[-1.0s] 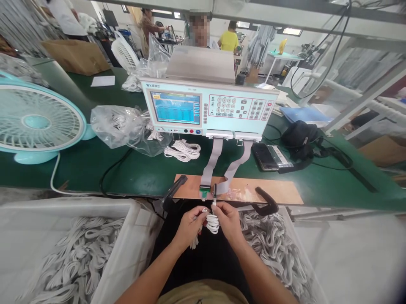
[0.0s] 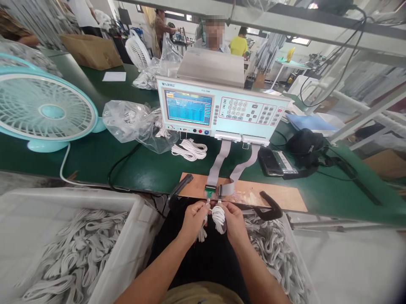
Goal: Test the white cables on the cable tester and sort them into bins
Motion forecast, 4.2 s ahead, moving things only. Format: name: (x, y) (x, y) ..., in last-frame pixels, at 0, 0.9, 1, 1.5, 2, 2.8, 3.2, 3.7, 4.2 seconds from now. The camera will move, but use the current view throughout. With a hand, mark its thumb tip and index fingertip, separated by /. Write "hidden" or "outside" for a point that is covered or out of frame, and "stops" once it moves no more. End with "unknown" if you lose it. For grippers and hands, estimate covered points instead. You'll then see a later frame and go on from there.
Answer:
coiled white cable: (218, 217) (218, 218) (218, 217) (215, 227) hidden hidden hidden hidden hidden
coiled white cable: (202, 233) (200, 235) (201, 236) (206, 242) (229, 252) (221, 238) (218, 243) (208, 241) (217, 221)
left hand: (210, 204)/(209, 214) (213, 200)/(210, 212) (213, 201)/(210, 212) (216, 212)/(216, 213) (227, 216)/(225, 227) (215, 260)/(218, 265) (215, 262)/(217, 265) (211, 222)/(209, 225) (213, 210)/(214, 211)
right hand: (220, 204)/(218, 207) (220, 204)/(216, 205) (220, 205)/(216, 207) (220, 211)/(219, 219) (268, 230)/(269, 227) (220, 243)/(219, 241) (217, 242)/(217, 244) (217, 240)/(210, 234) (220, 208)/(218, 213)

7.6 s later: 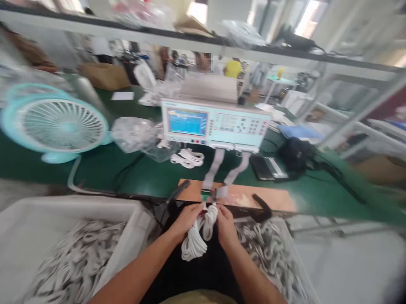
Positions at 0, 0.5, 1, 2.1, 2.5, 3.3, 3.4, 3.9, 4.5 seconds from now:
coiled white cable: (210, 220) (232, 247) hidden hidden hidden hidden hidden hidden hidden
coiled white cable: (197, 241) (213, 262) (217, 264) (225, 246) (220, 248) (208, 245) (209, 247) (211, 253) (210, 245)
coiled white cable: (188, 247) (207, 263) (211, 266) (204, 270) (202, 264) (196, 270) (195, 268) (199, 260) (202, 276)
left hand: (210, 206)/(212, 215) (220, 230)/(217, 231) (225, 241)/(222, 233) (215, 235)/(214, 233) (216, 238)/(214, 232) (209, 252)/(213, 240) (208, 253)/(213, 242) (208, 256)/(214, 245) (207, 249)/(210, 236)
right hand: (219, 210)/(218, 212) (236, 232)/(236, 239) unknown

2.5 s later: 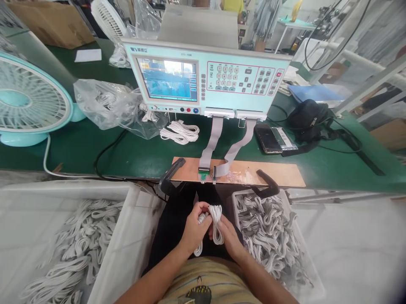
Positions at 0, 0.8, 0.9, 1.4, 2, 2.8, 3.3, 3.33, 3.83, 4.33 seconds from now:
coiled white cable: (216, 224) (203, 224) (204, 225) (207, 230) (205, 223) (211, 207) (209, 206) (210, 206) (207, 201) (206, 200)
coiled white cable: (199, 241) (191, 248) (190, 246) (195, 238) (199, 251) (195, 228) (177, 222) (177, 223) (184, 219) (196, 217)
left hand: (211, 215)/(210, 209) (205, 230)/(208, 217) (203, 231)/(209, 219) (204, 233)/(210, 222) (203, 226)/(206, 214) (210, 195)/(210, 198) (207, 195)/(201, 206) (207, 195)/(201, 206) (205, 190)/(204, 200) (204, 187)/(205, 195)
right hand: (220, 221)/(212, 221) (212, 230)/(209, 220) (209, 233)/(208, 223) (216, 229)/(212, 223) (215, 227)/(211, 222) (214, 189)/(214, 195) (214, 186)/(213, 194) (213, 187)/(213, 194) (213, 183)/(211, 191) (213, 184)/(209, 188)

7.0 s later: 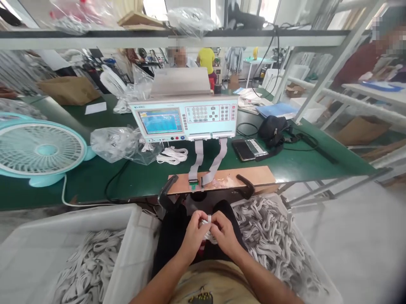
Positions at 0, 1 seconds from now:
coiled white cable: (208, 230) (202, 207)
right hand: (211, 223)/(211, 228) (201, 194)/(203, 198)

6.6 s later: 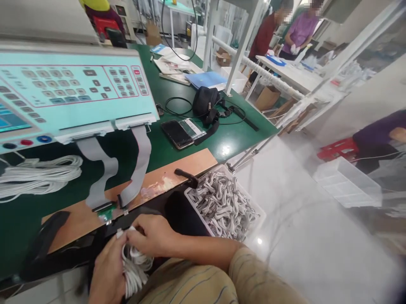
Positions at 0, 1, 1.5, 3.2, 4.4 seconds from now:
coiled white cable: (137, 274) (153, 245) (161, 234) (140, 269) (118, 241)
coiled white cable: (129, 281) (129, 293) (126, 274) outside (95, 282)
left hand: (128, 232)/(131, 230) (136, 254)/(137, 240) (145, 257)/(147, 253) (141, 255)/(145, 251) (105, 231)/(112, 243)
right hand: (126, 236)/(128, 236) (154, 245)/(150, 247) (161, 225)/(157, 231) (139, 247)/(133, 245) (116, 222)/(123, 227)

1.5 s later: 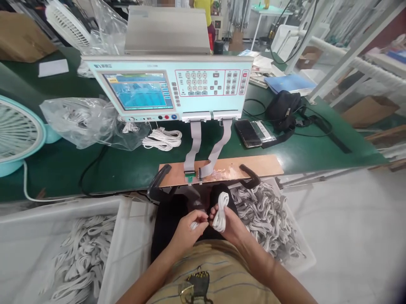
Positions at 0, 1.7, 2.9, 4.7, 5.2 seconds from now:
coiled white cable: (221, 212) (203, 230) (196, 201) (204, 212) hidden
coiled white cable: (194, 226) (178, 246) (180, 220) (191, 230) (205, 221)
left hand: (207, 223)/(209, 221) (206, 219)/(205, 219) (191, 190)/(191, 200) (203, 200)/(204, 205) (202, 192)/(203, 199)
right hand: (223, 206)/(218, 209) (205, 213)/(201, 209) (198, 187)/(199, 192) (206, 195)/(209, 204) unknown

